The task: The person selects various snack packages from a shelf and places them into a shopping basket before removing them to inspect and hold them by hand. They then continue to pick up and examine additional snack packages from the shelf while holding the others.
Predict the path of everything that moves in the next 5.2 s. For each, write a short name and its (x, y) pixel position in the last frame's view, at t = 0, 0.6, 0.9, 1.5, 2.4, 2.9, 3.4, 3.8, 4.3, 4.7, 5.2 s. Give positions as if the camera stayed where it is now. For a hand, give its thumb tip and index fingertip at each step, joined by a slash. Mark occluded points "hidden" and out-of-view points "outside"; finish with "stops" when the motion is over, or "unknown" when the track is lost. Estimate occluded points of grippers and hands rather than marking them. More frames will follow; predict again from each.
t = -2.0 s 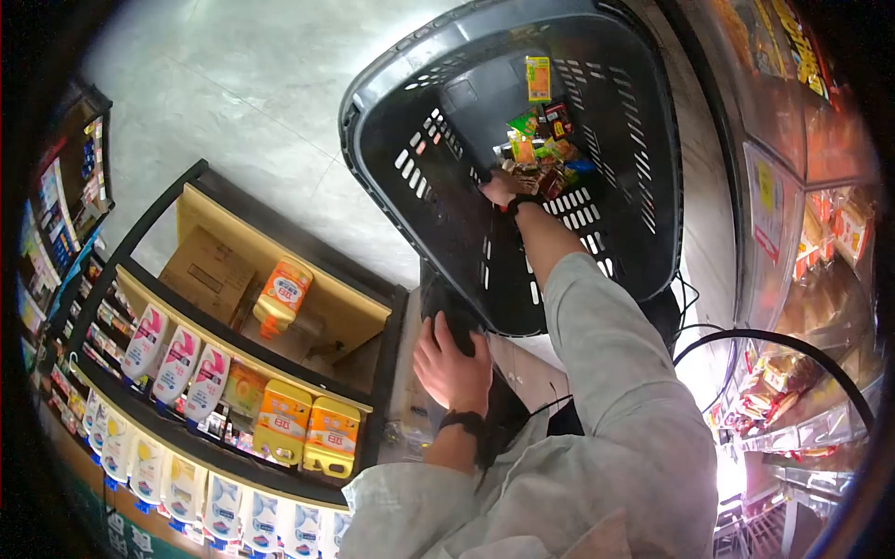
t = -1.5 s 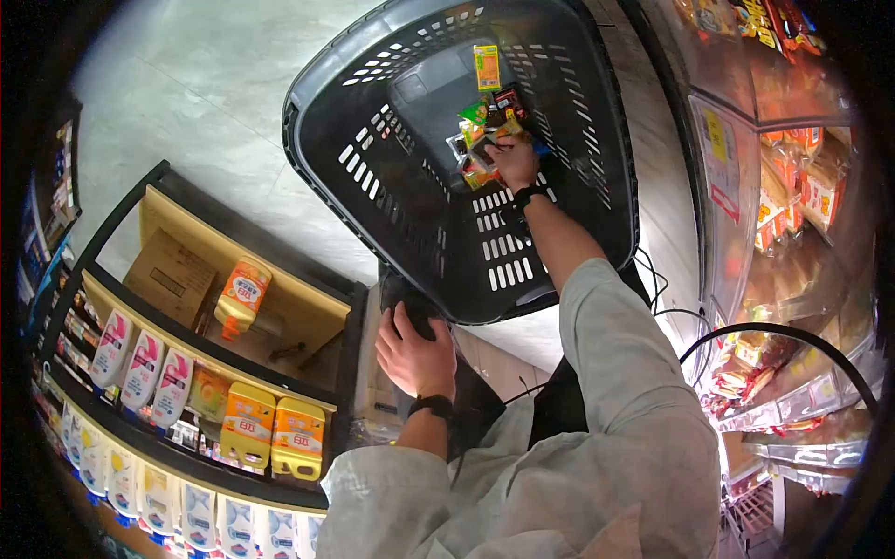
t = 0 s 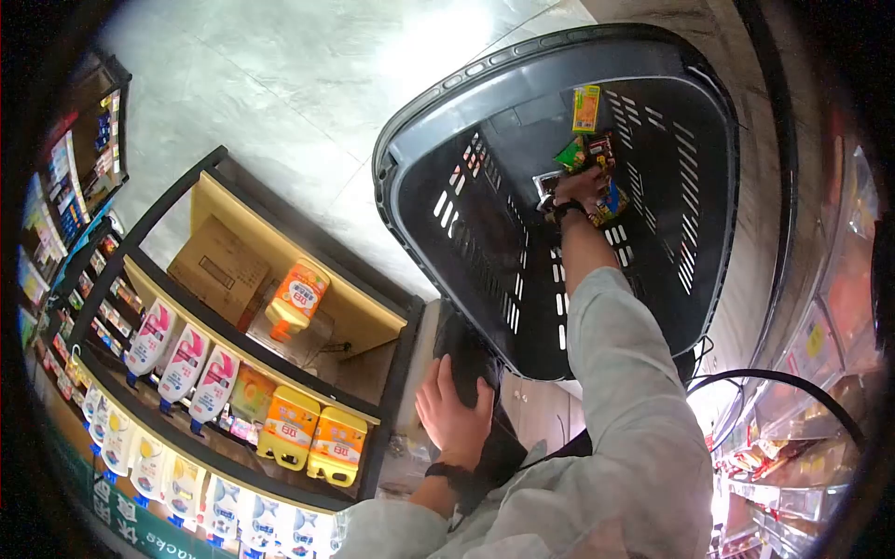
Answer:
bunch of snack packets with round cracker pack: hidden (573, 215) (565, 194) (554, 183) (547, 195) (539, 193) (521, 189) (525, 184) (529, 188) (570, 193) (601, 291)
small black snack packet: (600, 148) (600, 148) (600, 148) (600, 148) (577, 169) (549, 167) hidden hidden hidden hidden hidden
small dark snack packet with silver edges: (548, 184) (548, 184) (548, 184) (548, 184) hidden hidden hidden hidden (529, 172) (580, 174) (640, 302)
left hand: (480, 382)/(446, 356) (491, 382)/(460, 363) (486, 383)/(456, 361) (488, 384)/(456, 360) (485, 385)/(453, 361) (485, 386)/(455, 364) (480, 386)/(450, 364) (478, 387)/(448, 365) (485, 390)/(456, 370) (487, 388)/(461, 371) (463, 383)/(430, 363)
right hand: (562, 171)/(596, 172) (581, 175)/(614, 130) (570, 167)/(607, 135) (546, 184)/(582, 155) (560, 178)/(588, 172) (540, 180)/(557, 164) (513, 217)/(540, 186) (518, 203)/(538, 177) (527, 207)/(544, 179) (564, 216)/(584, 188) (590, 346)/(612, 304)

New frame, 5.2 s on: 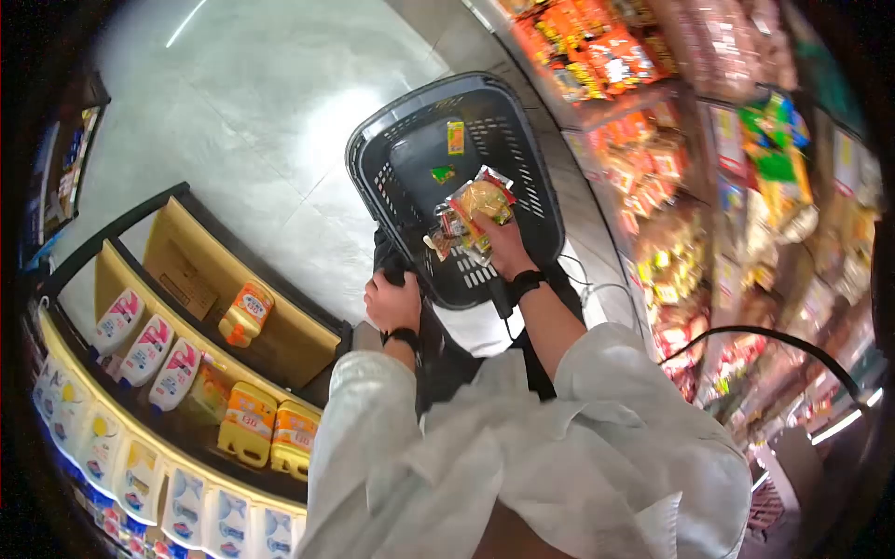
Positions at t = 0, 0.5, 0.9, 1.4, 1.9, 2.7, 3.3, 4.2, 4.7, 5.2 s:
bunch of snack packets with round cracker pack: (478, 210) (591, 443) (620, 539) (596, 540) (552, 551) (578, 533) (577, 529) (419, 406) stops
small dark snack packet with silver edges: (492, 182) (650, 414) (660, 534) (634, 534) (590, 545) (609, 523) (535, 480) (444, 413) (435, 393) (435, 387)
left hand: (407, 274)/(381, 271) (455, 444)/(505, 383) outside/(590, 525) (581, 558)/(593, 517) (539, 542)/(548, 516) (578, 536)/(576, 511) (565, 532)/(567, 510) (414, 412)/(417, 395) (409, 388)/(424, 388) (410, 382)/(429, 389)
right hand: (475, 213)/(483, 201) (590, 471)/(595, 415) (615, 558)/(628, 532) outside/(618, 519) outside/(579, 545) (574, 553)/(598, 521) (582, 546)/(606, 512) (519, 295)/(518, 295) (467, 278)/(465, 276) (468, 267)/(464, 265)

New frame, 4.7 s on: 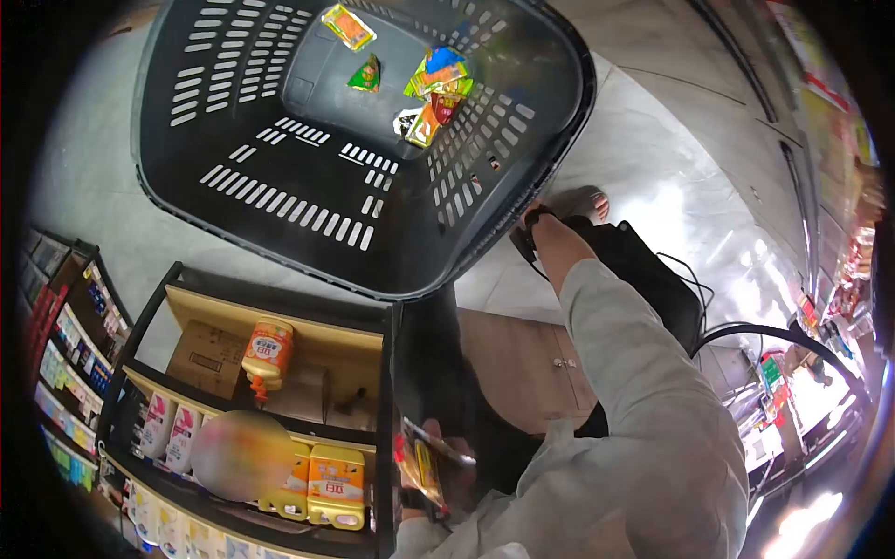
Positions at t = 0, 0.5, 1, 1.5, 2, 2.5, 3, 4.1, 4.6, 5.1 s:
bunch of snack packets with round cracker pack: (422, 467) (421, 459) (426, 454) (436, 420) outside hidden hidden (808, 456) (855, 403) hidden
small black snack packet: hidden hidden hidden (687, 249) hidden hidden hidden (800, 495) (849, 434) hidden
small dark snack packet with silver edges: (438, 443) (433, 434) (434, 424) (468, 419) outside hidden hidden (799, 458) (848, 410) (869, 363)
left hand: (398, 439)/(425, 433) (400, 428)/(426, 438) (413, 435)/(436, 423) (407, 426)/(446, 396) unknown
right hand: (505, 194)/(502, 192) (495, 179)/(492, 177) (488, 195)/(494, 192) (669, 253)/(668, 252) unknown

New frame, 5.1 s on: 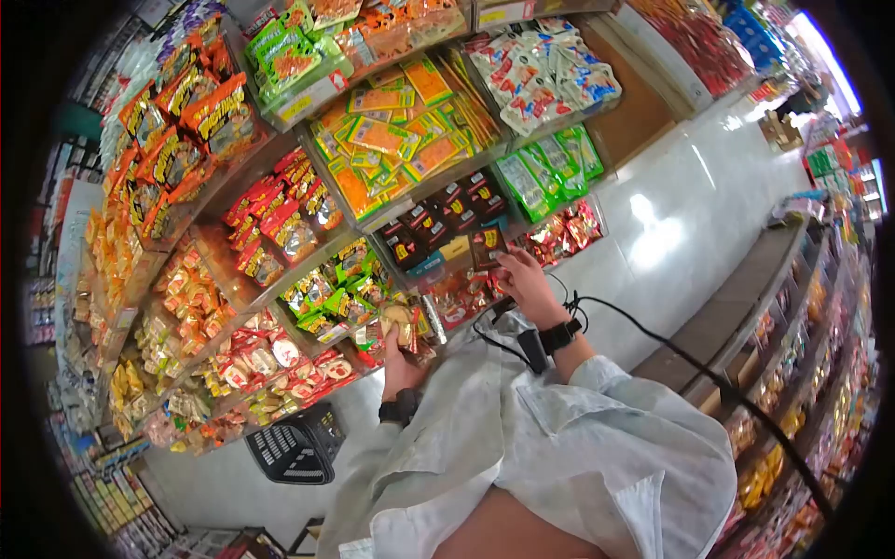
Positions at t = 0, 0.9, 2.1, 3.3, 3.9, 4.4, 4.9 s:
bunch of snack packets with round cracker pack: (406, 326) (418, 302) (387, 384) (561, 398) (558, 419) (507, 437) (448, 441)
small black snack packet: (487, 246) (432, 221) hidden hidden hidden hidden hidden
small dark snack packet with silver edges: (432, 320) (448, 282) (410, 369) (560, 352) (564, 352) (527, 358) (463, 340)
left hand: (392, 326)/(409, 315) (407, 301)/(411, 291) (377, 393)/(389, 375) (564, 407)/(551, 377) (556, 428)/(547, 404) (503, 448)/(501, 420) (440, 452)/(443, 427)
right hand: (501, 256)/(501, 250) (441, 222)/(437, 204) (401, 357)/(398, 350) (582, 347)/(564, 341) (580, 343)/(564, 336) (534, 362)/(516, 354) (470, 352)/(464, 349)

